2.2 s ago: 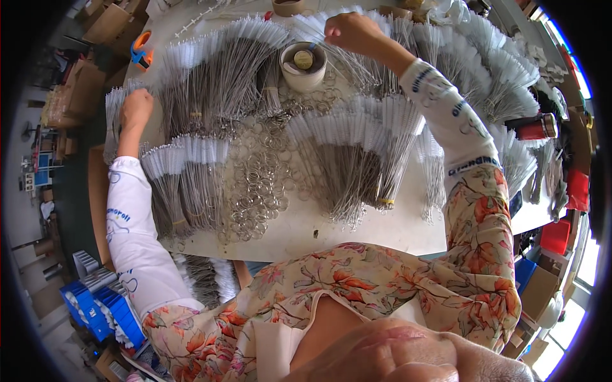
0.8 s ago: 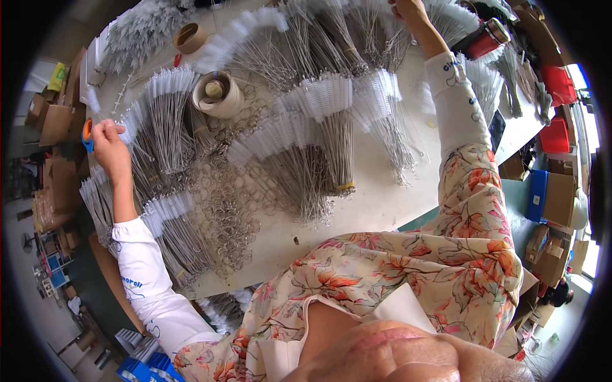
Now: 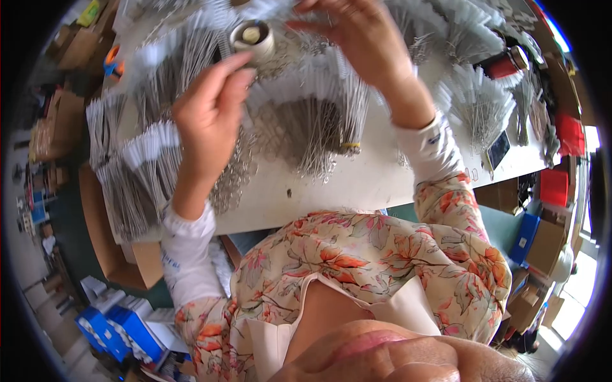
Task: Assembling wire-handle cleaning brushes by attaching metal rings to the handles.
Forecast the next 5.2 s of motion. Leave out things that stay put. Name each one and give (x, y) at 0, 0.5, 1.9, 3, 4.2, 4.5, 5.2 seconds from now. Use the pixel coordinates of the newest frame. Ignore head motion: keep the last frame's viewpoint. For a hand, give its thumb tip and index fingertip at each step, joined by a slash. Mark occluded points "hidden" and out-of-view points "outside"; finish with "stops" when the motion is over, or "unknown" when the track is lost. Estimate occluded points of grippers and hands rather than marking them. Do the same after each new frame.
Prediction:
bunch of white wire-handle brushes: hidden (277, 204) (253, 174) (236, 185) (234, 179) (229, 186) (314, 195)
metal split ring: hidden hidden (235, 179) (219, 202) (222, 194) (219, 196) (238, 207)
left hand: (245, 77)/(247, 60) (269, 169)/(265, 160) (221, 181)/(232, 177) (218, 209)/(202, 191) (217, 196)/(207, 185) (220, 199)/(209, 186) (205, 164)/(203, 155)
right hand: outside (266, 113)/(254, 123) (248, 181)/(246, 183) (232, 201)/(228, 200) (230, 187)/(230, 191) (227, 194)/(228, 199) (247, 206)/(245, 201)

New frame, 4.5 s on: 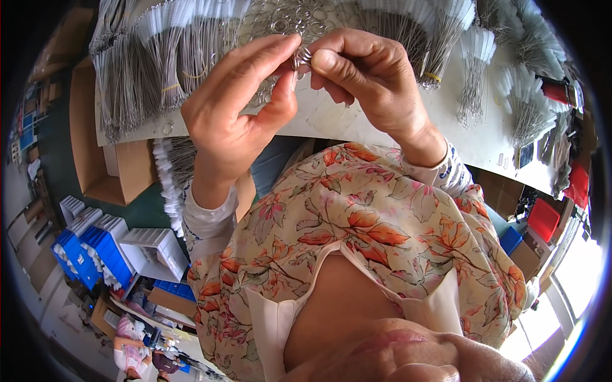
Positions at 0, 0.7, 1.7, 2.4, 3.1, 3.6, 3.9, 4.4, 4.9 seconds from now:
bunch of white wire-handle brushes: (305, 57) (385, 113) (356, 108) stops
metal split ring: (296, 59) (285, 100) (273, 100) (273, 100) (273, 100) hidden hidden hidden hidden
bunch of white wire-handle brushes: hidden hidden hidden (498, 58) (515, 88) (462, 54) (313, 19) (378, 3) (343, 76)
left hand: (289, 69)/(293, 36) (251, 39)/(248, 31) (123, 58)/(125, 54) (117, 83)/(113, 86) (89, 66)/(90, 59) (201, 46)/(215, 29) (332, 22)/(331, 7) (352, 76)/(365, 47) (349, 103)/(350, 58)
right hand: (317, 57)/(306, 70) (296, 103)/(294, 96) (357, 14)/(366, 9) (492, 70)/(492, 70) (519, 95)/(518, 93) (532, 44)/(524, 33) (351, 28)/outside (393, 10)/(366, 11) (349, 81)/(343, 87)

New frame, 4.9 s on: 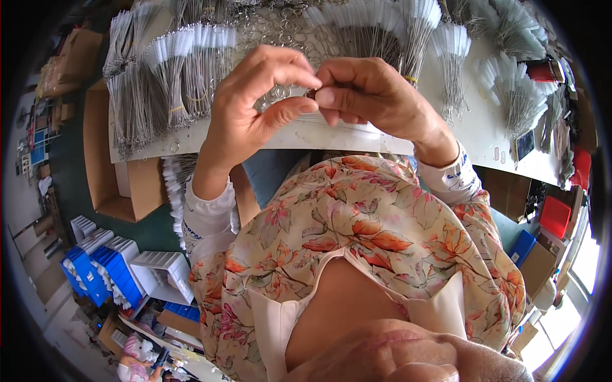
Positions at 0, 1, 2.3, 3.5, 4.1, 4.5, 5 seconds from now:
bunch of white wire-handle brushes: (352, 128) (292, 122) (286, 125) (223, 129) (193, 192) (190, 222) (221, 209)
metal split ring: hidden (276, 112) (274, 113) (220, 124) (155, 162) hidden hidden
bunch of white wire-handle brushes: (314, 94) (380, 115) (301, 131) (221, 129) (190, 200) (190, 222) (220, 210)
left hand: (321, 119)/(316, 75) (272, 114)/(272, 113) (263, 122)/(270, 93) (197, 127)/(200, 112) (131, 182)/(139, 167) (240, 174)/(232, 166) (232, 225)/(228, 221)
right hand: (318, 97)/(316, 105) (311, 126)/(309, 122) (303, 128)/(299, 132) (231, 127)/(226, 124) (205, 155)/(192, 139) (237, 155)/(241, 155) (275, 143)/(273, 143)

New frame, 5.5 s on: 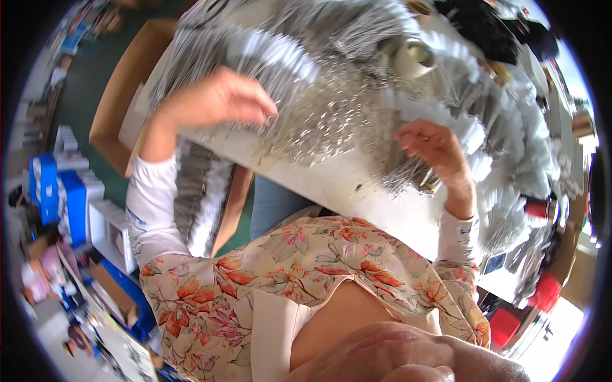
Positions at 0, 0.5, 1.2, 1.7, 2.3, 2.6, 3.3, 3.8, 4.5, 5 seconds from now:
bunch of white wire-handle brushes: hidden hidden hidden (491, 94) hidden hidden (536, 122) (381, 186) (388, 220) (438, 237)
left hand: (262, 121)/(271, 113) (273, 5)/(267, 9) outside (343, 4)/(336, 5) outside outside (417, 122)/(422, 114) (412, 151)/(412, 145) (390, 222)/(392, 213) (336, 140)/(338, 132)
right hand: (405, 140)/(397, 134) (478, 80)/(475, 80) (515, 63)/(510, 62) (488, 107)/(491, 110) (512, 106)/(511, 110) (538, 146)/(535, 143) (553, 135)/(541, 119) (437, 135)/(417, 131) (392, 210)/(385, 215) (399, 214)/(399, 214)

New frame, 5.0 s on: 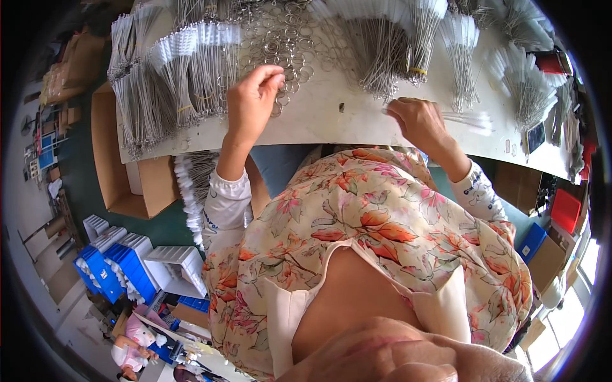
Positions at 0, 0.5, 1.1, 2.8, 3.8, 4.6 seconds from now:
bunch of white wire-handle brushes: (449, 117) (349, 79) (299, 89) (373, 77) (289, 105) (350, 111)
metal split ring: (280, 79) (300, 66) (292, 74) (284, 99) (272, 99) (278, 127)
left hand: (282, 77)/(281, 69) (301, 62)/(299, 64) (287, 67)/(284, 61) (273, 96)/(280, 83) (270, 107)/(253, 77) (229, 57)/(226, 57)
right hand: (394, 111)/(395, 112) (355, 81)/(349, 83) (309, 93)/(304, 88) (308, 124)/(298, 117) (299, 121)/(290, 109) (288, 133)/(289, 127)

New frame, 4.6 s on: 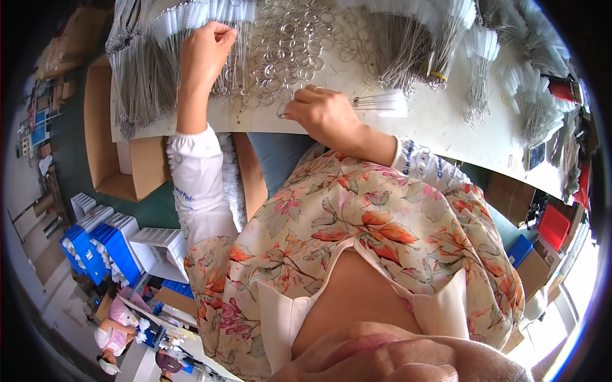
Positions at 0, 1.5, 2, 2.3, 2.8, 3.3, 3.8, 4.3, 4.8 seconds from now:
bunch of white wire-handle brushes: (365, 103) (362, 106) (362, 106) (362, 106) (362, 106) (362, 106) (362, 106) (362, 106) (290, 99)
metal split ring: (283, 112) hidden hidden hidden hidden hidden hidden (274, 102) (283, 90)
bunch of white wire-handle brushes: hidden (499, 74) (549, 107) (544, 108) hidden (395, 89) (386, 69) (500, 143) (384, 101)
left hand: (238, 32)/(235, 32) (132, 79)/(130, 82) (105, 71)/(106, 65) (130, 50)/(139, 48) (352, 3)/outside (407, 60)/(431, 43) (392, 86)/(400, 41) (278, 96)/(266, 90) (274, 89)/(278, 79)
right hand: (294, 119)/(294, 113) (489, 77)/(493, 87) (550, 109)/(547, 107) (542, 104)/(543, 111) (531, 37)/(511, 14) (434, 5)/outside (393, 72)/(383, 76) (439, 121)/(437, 120) (304, 112)/(302, 109)

